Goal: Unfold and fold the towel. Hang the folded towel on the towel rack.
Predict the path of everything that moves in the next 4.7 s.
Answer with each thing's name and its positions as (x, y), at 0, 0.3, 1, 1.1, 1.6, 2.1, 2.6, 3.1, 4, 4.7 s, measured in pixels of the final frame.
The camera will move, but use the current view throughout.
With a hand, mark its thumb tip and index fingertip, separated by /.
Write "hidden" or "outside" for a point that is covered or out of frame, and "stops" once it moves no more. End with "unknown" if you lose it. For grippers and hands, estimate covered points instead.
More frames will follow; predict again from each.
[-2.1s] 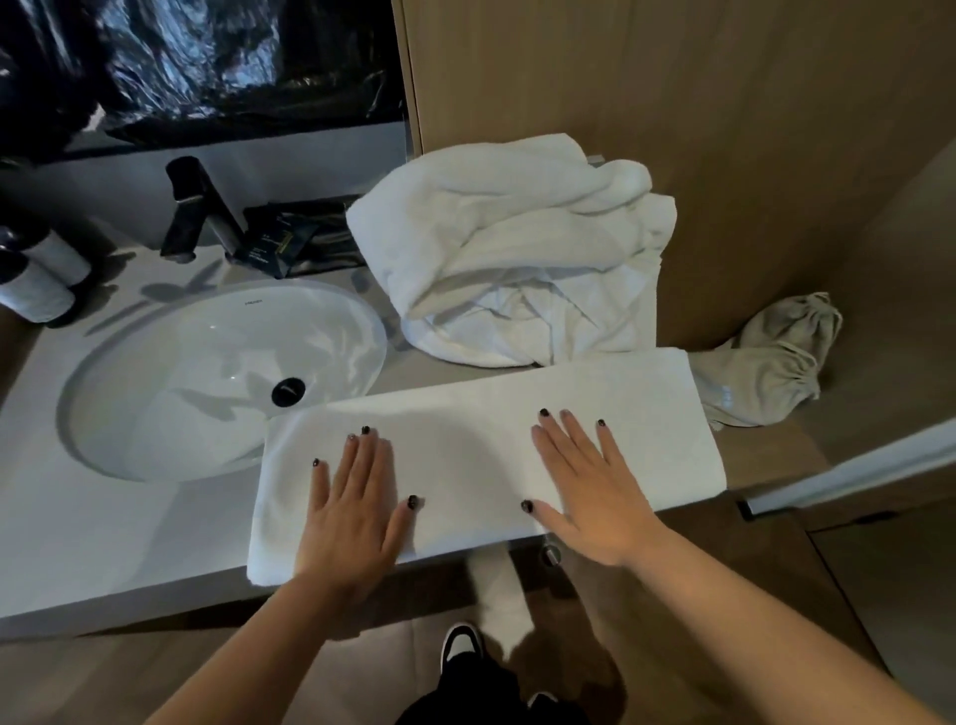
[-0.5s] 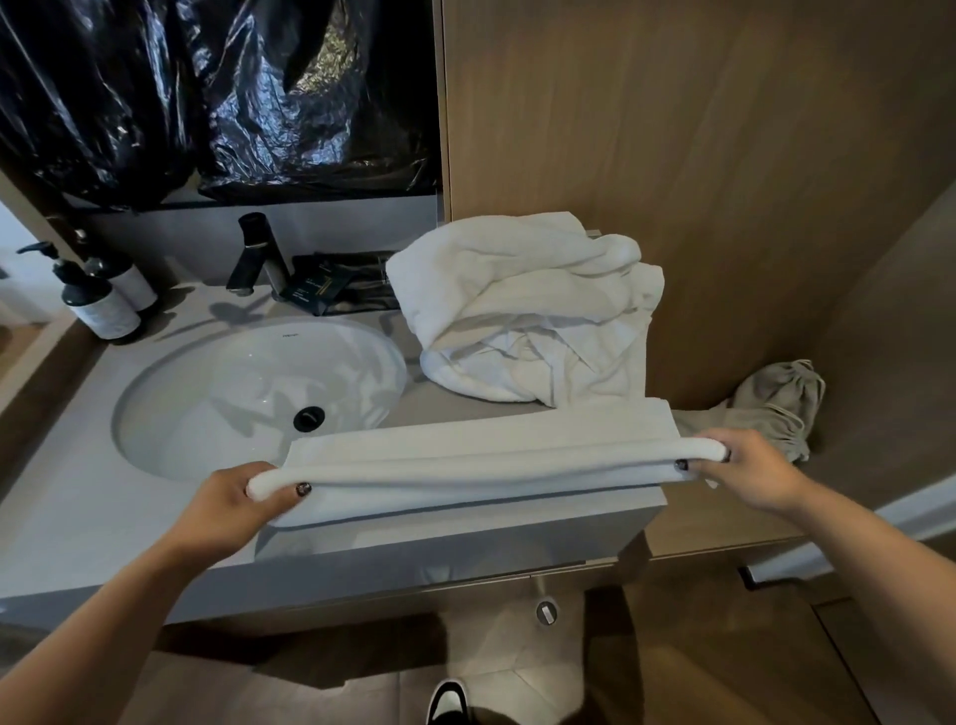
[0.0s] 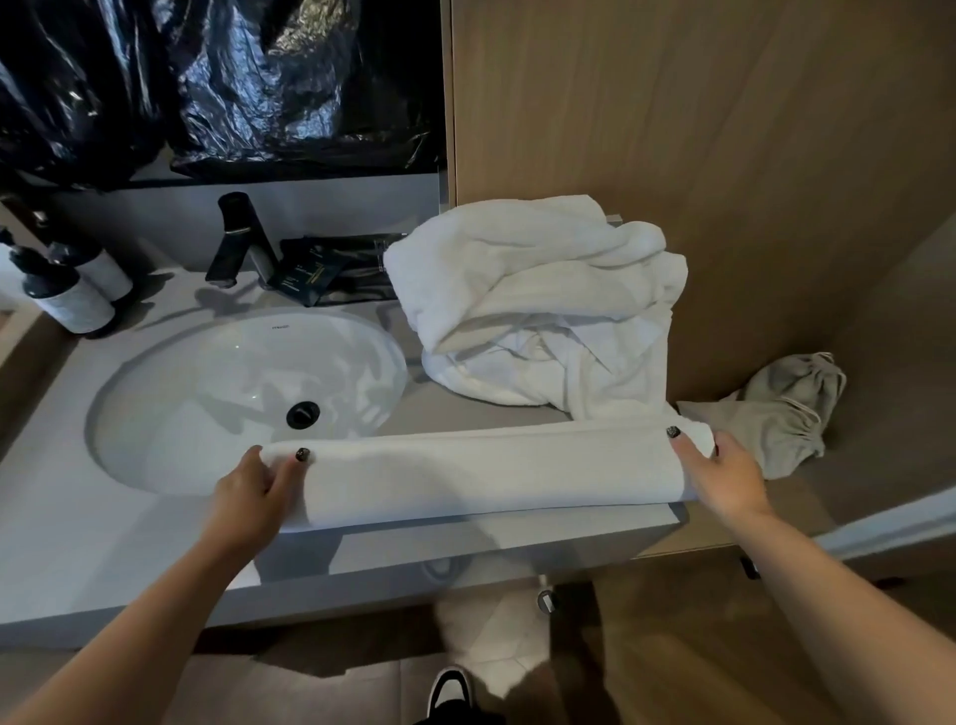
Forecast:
white towel: (485, 472) (480, 466) (486, 464) (484, 463) (481, 464) (483, 457) (509, 490) (587, 533) hidden hidden
left hand: (300, 451)/(277, 478) (301, 445)/(266, 479) (473, 445)/(467, 416) (470, 446)/(463, 418) (446, 448)/(423, 432) (506, 452)/(478, 427) (526, 480)/(496, 466) (635, 497)/(619, 489) unknown
right hand: (673, 431)/(687, 446) (668, 414)/(693, 441) (659, 407)/(681, 401) (646, 405)/(650, 386) (553, 451)/(546, 409) (570, 434)/(566, 394) (583, 494)/(604, 490) (664, 457)/(642, 454) unknown

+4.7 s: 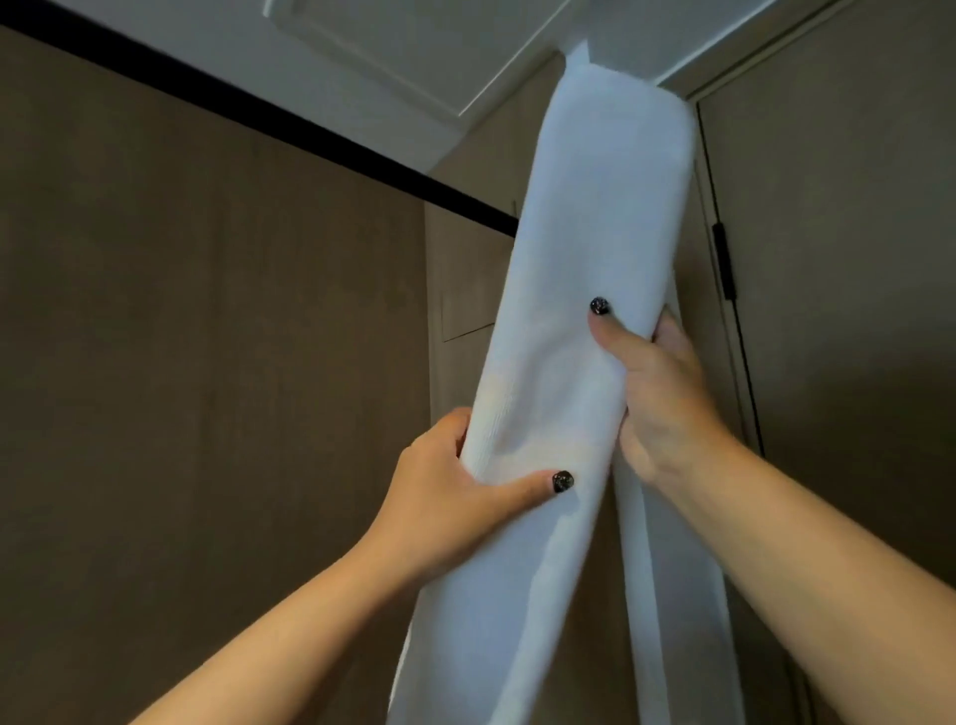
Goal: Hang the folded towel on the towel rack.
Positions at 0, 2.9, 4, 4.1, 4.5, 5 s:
white towel: (541, 419) (515, 201) (516, 238) (521, 249) (518, 252) (501, 257)
left hand: (564, 477)/(517, 435) (493, 329)/(465, 294) (467, 307)/(464, 314) (468, 310)/(467, 320) (448, 306)/(450, 293) (460, 307)/(454, 279)

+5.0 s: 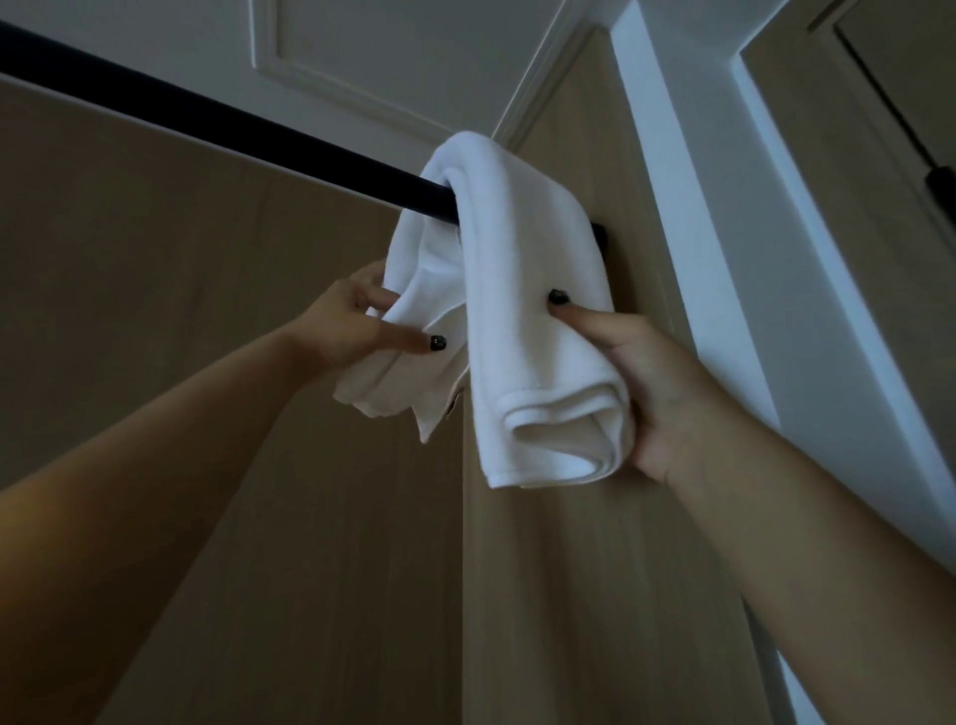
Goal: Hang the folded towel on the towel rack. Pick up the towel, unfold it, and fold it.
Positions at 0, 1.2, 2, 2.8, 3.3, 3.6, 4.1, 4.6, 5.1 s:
white towel: (508, 269) (490, 275) (512, 275) (514, 285) (543, 266) (501, 280) (501, 280) hidden hidden
left hand: (447, 357)/(447, 318) (441, 358)/(451, 346) (460, 316)/(493, 329) (467, 371)/(470, 379) (528, 361)/(491, 393) (458, 416)/(475, 474) unknown
right hand: (535, 312)/(510, 327) (545, 276)/(540, 290) (519, 301)/(552, 308) (537, 350)/(518, 389) (573, 362)/(552, 407) (540, 465)/(530, 471) unknown

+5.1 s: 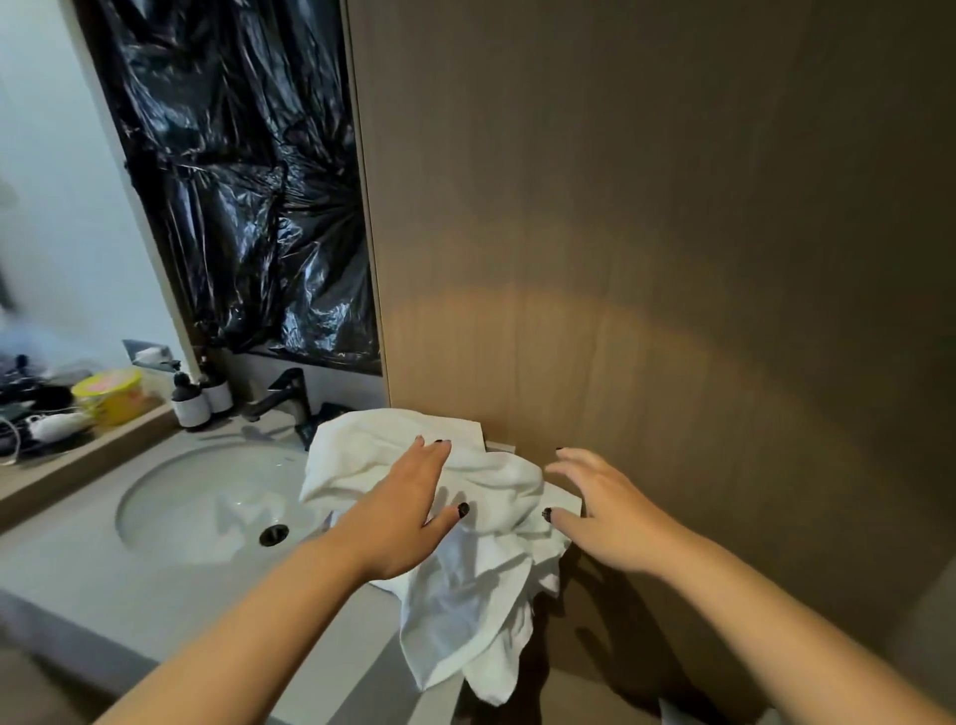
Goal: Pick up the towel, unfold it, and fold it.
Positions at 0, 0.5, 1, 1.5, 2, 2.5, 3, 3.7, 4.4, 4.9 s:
white towel: (441, 501) (441, 501) (415, 479) (390, 480) (365, 610) outside outside outside outside outside
left hand: (463, 497)/(448, 432) (410, 464)/(404, 410) (383, 461)/(399, 431) (358, 448)/(341, 443) (261, 539)/(295, 533) (193, 657)/(184, 665) outside outside outside outside
right hand: (545, 506)/(540, 459) (476, 466)/(473, 437) (422, 467)/(427, 457) (390, 438)/(403, 441) (332, 525)/(364, 526) (348, 705)/outside outside outside outside outside

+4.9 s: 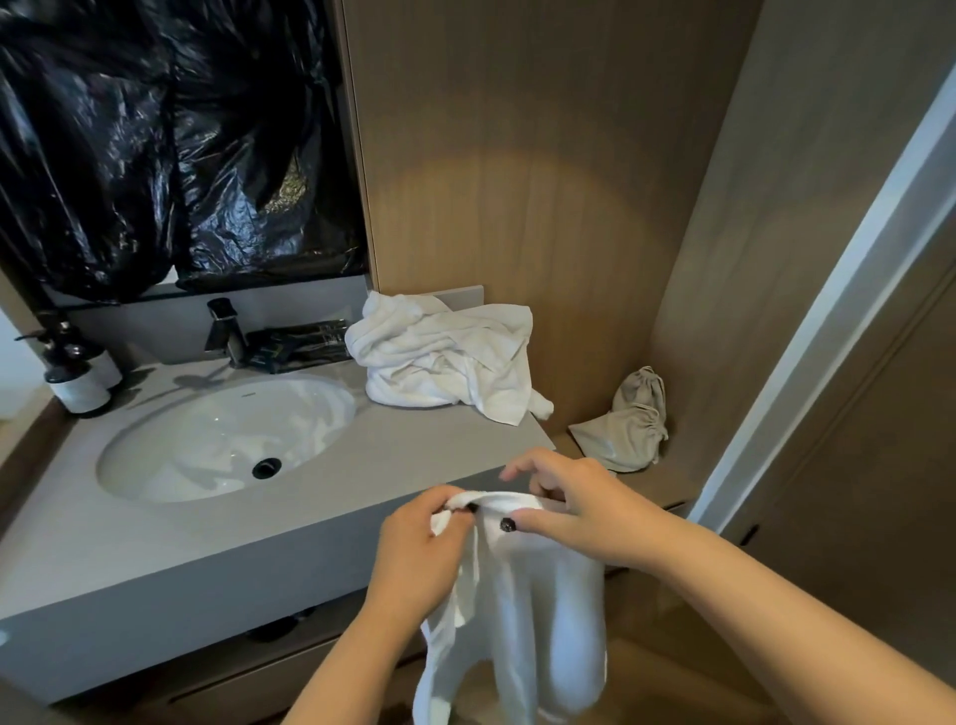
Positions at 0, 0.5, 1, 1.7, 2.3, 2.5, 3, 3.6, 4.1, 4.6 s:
white towel: (520, 605) (517, 564) (509, 596) (501, 580) (474, 583) (466, 593) (459, 589) (450, 551) (423, 479) (459, 449)
left hand: (464, 509)/(485, 509) (388, 491)/(400, 494) (450, 504)/(438, 488) (466, 480)/(460, 467) (441, 480)/(452, 474) (430, 481)/(444, 475) (452, 480)/(471, 475) (409, 412)/(429, 420) (305, 323)/(310, 340) (312, 373)/(335, 357)
right hand: (505, 515)/(498, 481) (611, 480)/(629, 497) (581, 494)/(540, 493) (545, 497)/(563, 512) (470, 490)/(457, 486) (446, 483)/(455, 479) (458, 473)/(471, 480) (462, 502)/(498, 512) (541, 472)/(547, 443) (608, 398)/(621, 403)

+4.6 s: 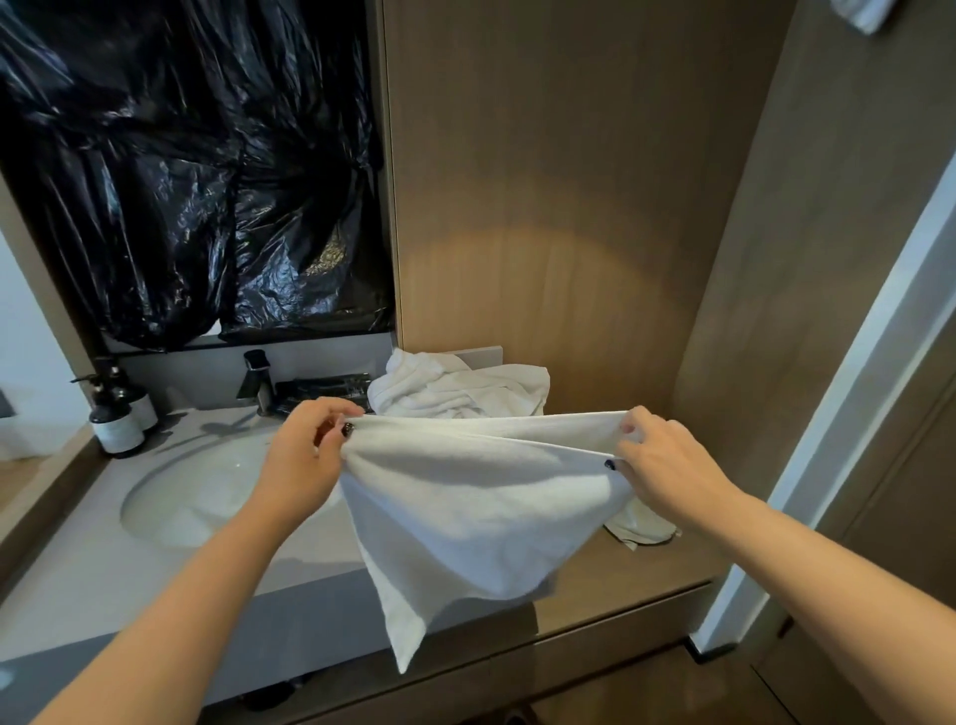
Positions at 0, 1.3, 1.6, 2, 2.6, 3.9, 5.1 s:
white towel: (471, 508) (506, 570) (478, 564) (432, 507) (439, 505) (439, 513) (417, 508)
left hand: (336, 426)/(358, 412) (361, 507)/(371, 500) (343, 483)/(351, 478) (329, 445)/(329, 442) (401, 489)/(386, 465) (326, 670)/(307, 648) (365, 603)/(371, 606)
right hand: (621, 464)/(634, 469) (615, 463)/(619, 461) (573, 442)/(580, 450) (511, 406)/(504, 404) (425, 492)/(422, 472) (430, 619)/(419, 604) (397, 589)/(391, 594)

